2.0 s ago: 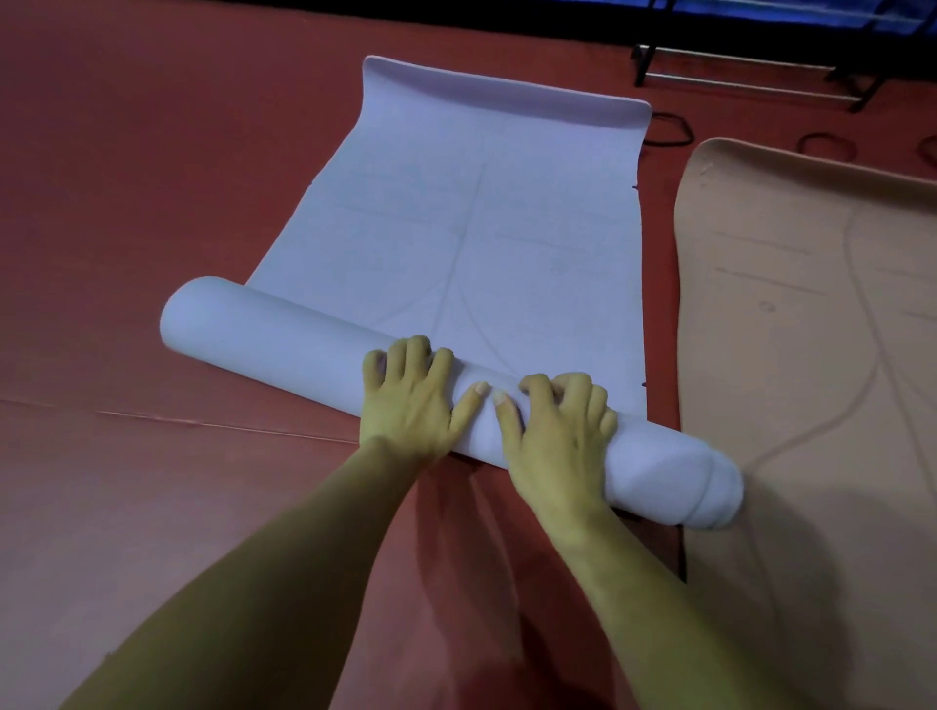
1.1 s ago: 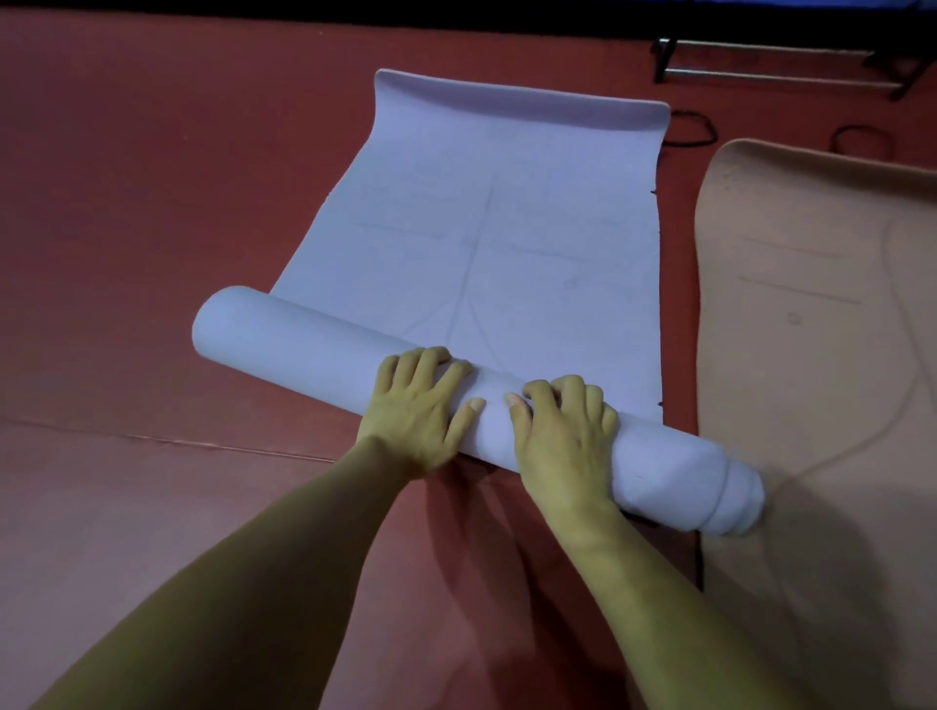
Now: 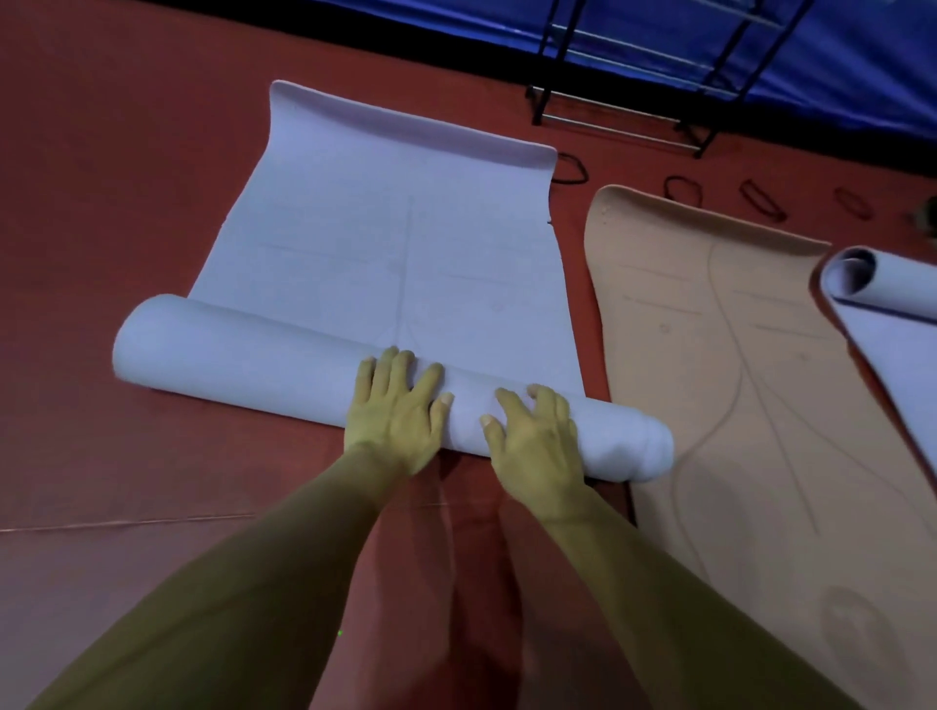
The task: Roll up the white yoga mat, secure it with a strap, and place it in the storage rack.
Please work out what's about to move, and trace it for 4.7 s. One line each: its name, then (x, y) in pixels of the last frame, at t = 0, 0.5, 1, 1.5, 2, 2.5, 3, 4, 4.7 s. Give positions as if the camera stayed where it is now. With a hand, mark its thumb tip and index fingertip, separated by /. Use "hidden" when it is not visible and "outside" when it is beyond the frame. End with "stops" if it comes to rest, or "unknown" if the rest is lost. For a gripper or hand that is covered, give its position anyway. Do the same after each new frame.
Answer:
white yoga mat: (398, 329) (408, 314) (425, 299) (438, 282) (447, 271) (434, 256) (422, 242) (443, 223) (453, 212)
left hand: (443, 396)/(429, 372) (447, 355)/(420, 352) (452, 345)/(432, 326) (453, 325)/(436, 312) (456, 303)/(435, 290) (460, 288)/(439, 274) (454, 276)/(431, 271) (470, 232)/(442, 232) (474, 228)/(449, 218)
right hand: (490, 420)/(505, 406) (487, 386)/(507, 375) (495, 351)/(513, 348) (494, 322)/(513, 325) (490, 328)/(503, 317) (497, 303)/(508, 305) (489, 300)/(511, 288) (508, 247)/(519, 254) (507, 226)/(518, 229)

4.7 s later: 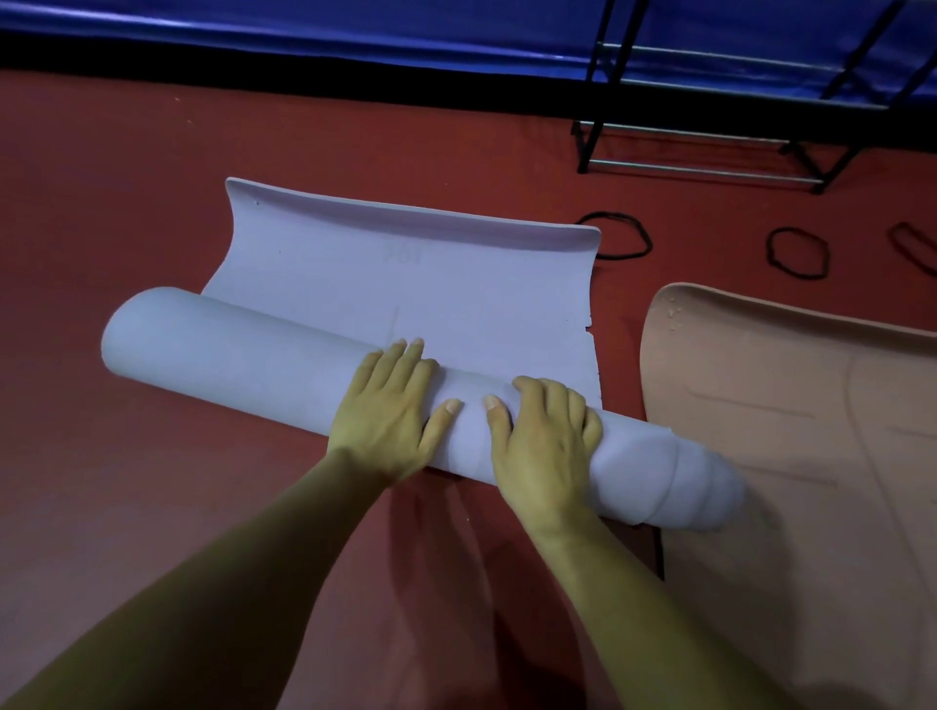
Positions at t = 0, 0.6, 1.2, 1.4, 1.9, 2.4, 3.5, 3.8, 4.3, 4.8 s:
white yoga mat: (419, 373) (444, 348) (424, 316) (413, 308) (439, 297) (452, 281) (482, 243) (481, 229) (464, 219) (473, 212)
left hand: (449, 400)/(421, 372) (453, 376)/(429, 347) (453, 324)/(433, 295) (440, 328)/(430, 291) (451, 312)/(424, 284) (461, 265)/(433, 237) (470, 242)/(436, 213) (485, 227)/(452, 190) (479, 198)/(465, 185) (503, 199)/(480, 190)
right hand: (498, 399)/(521, 391) (502, 362)/(524, 371) (505, 364)/(539, 342) (504, 353)/(541, 338) (515, 307)/(541, 302) (524, 279)/(550, 282) (530, 223)/(544, 243) (520, 227)/(557, 226) (534, 224)/(562, 223) (549, 212)/(570, 207)

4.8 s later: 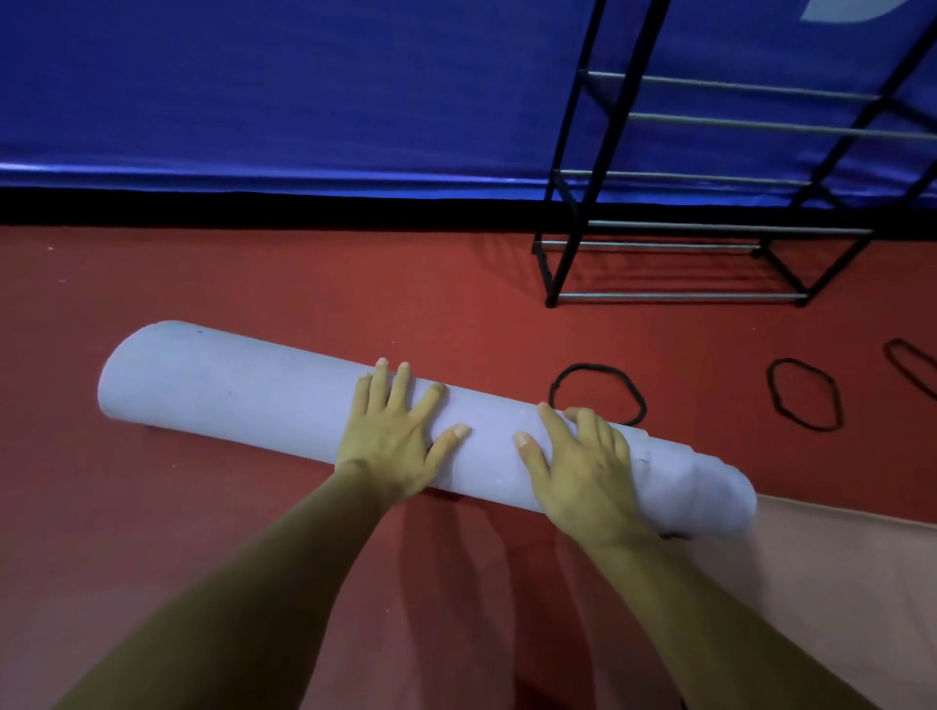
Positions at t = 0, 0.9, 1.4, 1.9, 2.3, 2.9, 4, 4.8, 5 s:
white yoga mat: (427, 435) (431, 417) (378, 474) (419, 508) (453, 427) outside hidden hidden (206, 197)
left hand: (467, 430)/(434, 390) (510, 485)/(523, 385) (535, 482)/(500, 384) (527, 429)/(500, 412) (505, 347)/(488, 314) outside unknown
right hand: (529, 434)/(553, 410) (535, 432)/(560, 411) (559, 434)/(607, 436) (564, 446)/(589, 439) (552, 368)/(574, 349) outside unknown

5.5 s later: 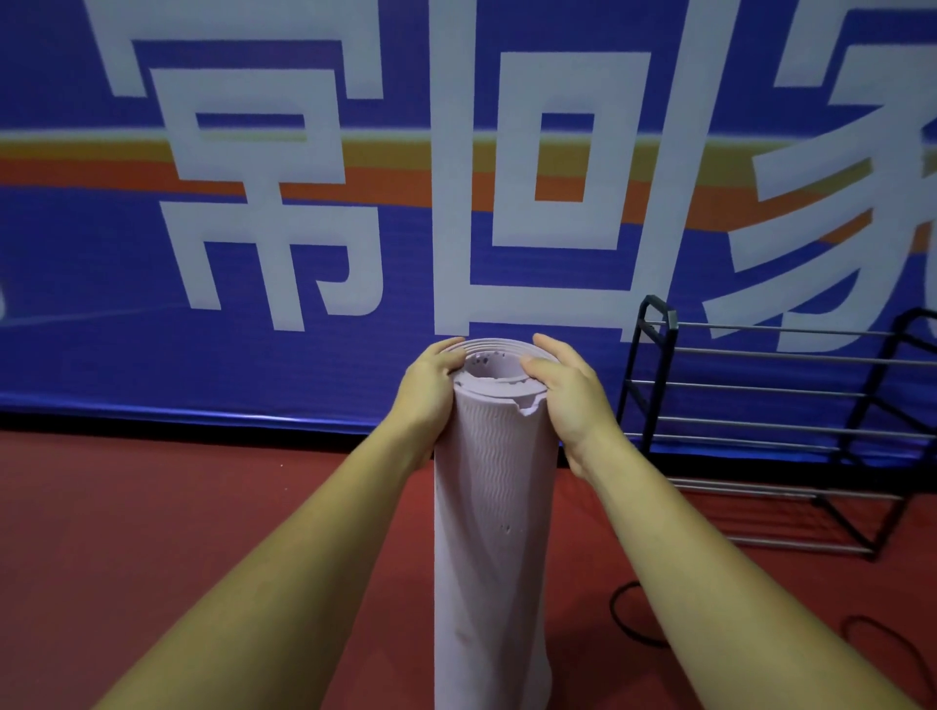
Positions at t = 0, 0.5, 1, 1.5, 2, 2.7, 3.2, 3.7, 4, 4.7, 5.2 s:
white yoga mat: (493, 549) (490, 548) (487, 556) (488, 561) (487, 582) (482, 581) (539, 510) (576, 457) (577, 442) stops
left hand: (471, 351)/(479, 341) (462, 350)/(491, 353) (462, 367)/(468, 376) (466, 364)/(454, 342) (521, 325)/(498, 331) (509, 326)/(472, 338) (589, 253)/(562, 277) (613, 220)/(594, 246) (595, 237)/(580, 259) (594, 275)/(589, 279) (596, 271)/(592, 287)
right hand: (526, 359)/(531, 333) (525, 357)/(531, 334) (518, 356)/(513, 359) (523, 367)/(533, 345) (533, 361)/(538, 354) (557, 348)/(542, 364) (622, 281)/(617, 280) (651, 236)/(646, 245) (623, 242)/(623, 260) (621, 278)/(626, 293) (619, 272)/(630, 290)

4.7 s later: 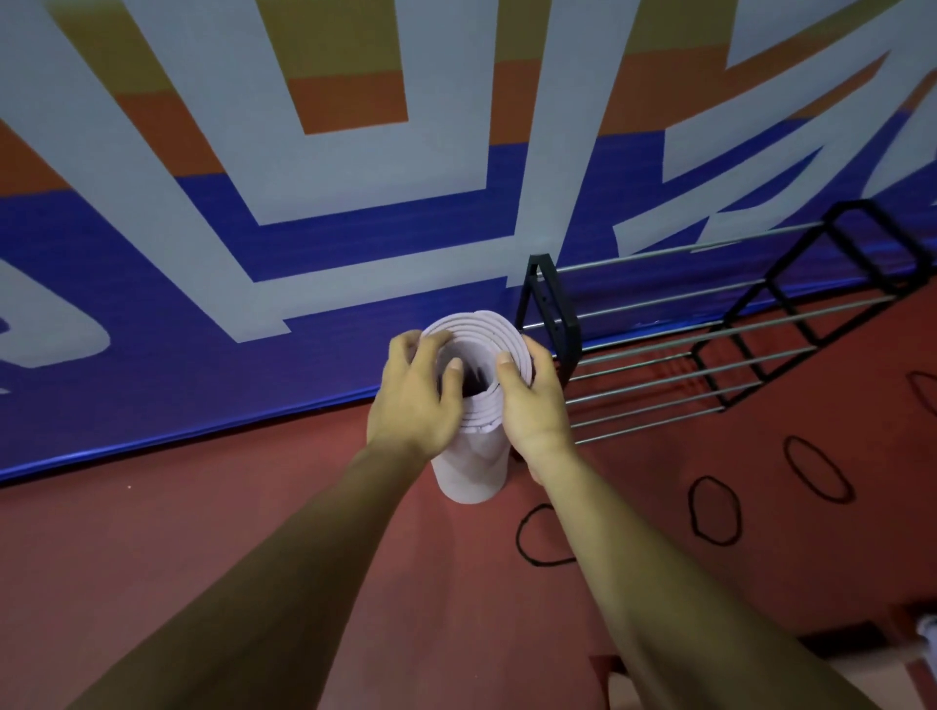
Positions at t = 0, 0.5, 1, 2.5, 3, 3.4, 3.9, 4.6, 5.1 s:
black elastic loop strap: (545, 536) (545, 536) (545, 536) (545, 536) (548, 542) (565, 533) (499, 505) (455, 341) (465, 330)
left hand: (454, 357)/(449, 334) (456, 359)/(454, 343) (478, 361)/(475, 340) (537, 532)/(514, 525) (524, 523)/(511, 524) (529, 516)/(516, 491) (463, 449)/(461, 469) (408, 278)/(397, 320) (416, 276)/(398, 320)
right hand: (498, 354)/(508, 336) (495, 346)/(515, 325) (519, 348)/(535, 325) (571, 537)/(584, 532) (573, 523)/(575, 530) (566, 521)/(568, 530) (518, 442)/(513, 440) (490, 291)/(515, 320) (508, 292)/(534, 322)

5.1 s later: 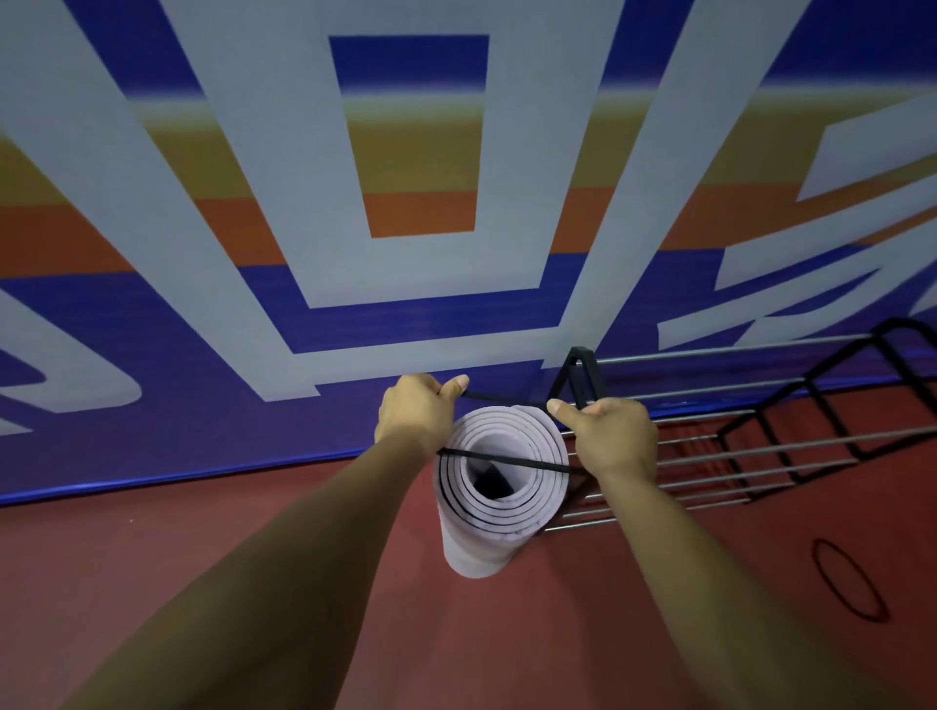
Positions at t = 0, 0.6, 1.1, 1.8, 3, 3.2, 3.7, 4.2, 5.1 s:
black elastic loop strap: (507, 435) (505, 442) (508, 465) (503, 474) (507, 507) (505, 512) (499, 534) (494, 547) (510, 529)
left hand: (461, 373)/(438, 415) (465, 382)/(445, 421) (463, 412)/(456, 422) (448, 454)/(424, 428) (444, 491)/(440, 508) (443, 505)/(436, 494) (450, 531)/(430, 491) (443, 535)/(430, 556) (438, 516)/(429, 542)
right hand: (554, 399)/(582, 438) (548, 409)/(568, 446) (560, 432)/(560, 432) (564, 471)/(560, 482) (557, 518)/(556, 482) (546, 522)/(555, 475) (531, 552)/(537, 494) (529, 558)/(551, 484) (559, 536)/(569, 488)

